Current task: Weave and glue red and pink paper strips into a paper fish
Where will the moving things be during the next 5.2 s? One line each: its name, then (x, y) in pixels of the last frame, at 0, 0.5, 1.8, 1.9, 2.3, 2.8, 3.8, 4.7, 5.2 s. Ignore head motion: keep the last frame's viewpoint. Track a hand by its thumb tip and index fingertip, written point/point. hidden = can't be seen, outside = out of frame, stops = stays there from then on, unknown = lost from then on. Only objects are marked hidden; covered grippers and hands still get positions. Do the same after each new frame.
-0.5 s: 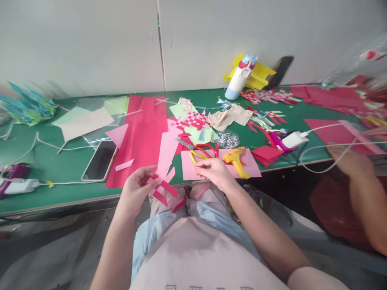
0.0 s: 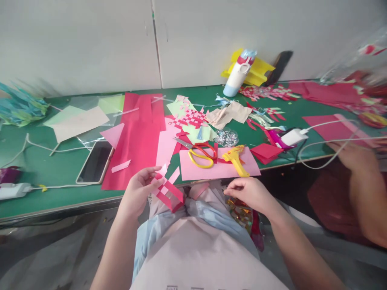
red and pink woven paper fish: (167, 188) (181, 186) (177, 184) (179, 180) (199, 148) (211, 135) (213, 138) (187, 147) (168, 154)
chain of woven paper fish: (187, 120) (187, 120) (187, 120) (187, 120) (187, 120) (189, 117) (172, 126) (146, 165) (144, 167)
left hand: (165, 178)/(161, 168) (179, 179)/(176, 170) (174, 174)/(169, 163) (179, 171)/(173, 162) (188, 142)/(185, 139) (182, 121)/(175, 118) (165, 123)/(162, 121) (130, 173)/(126, 167) (134, 190)/(134, 180)
right hand: (225, 190)/(230, 196) (243, 192)/(246, 200) (186, 179)/(185, 179) (185, 177)/(186, 180) (206, 146)/(204, 149) (219, 134)/(216, 139) (219, 135)/(219, 142) (190, 145)/(192, 149) (168, 155)/(167, 155)

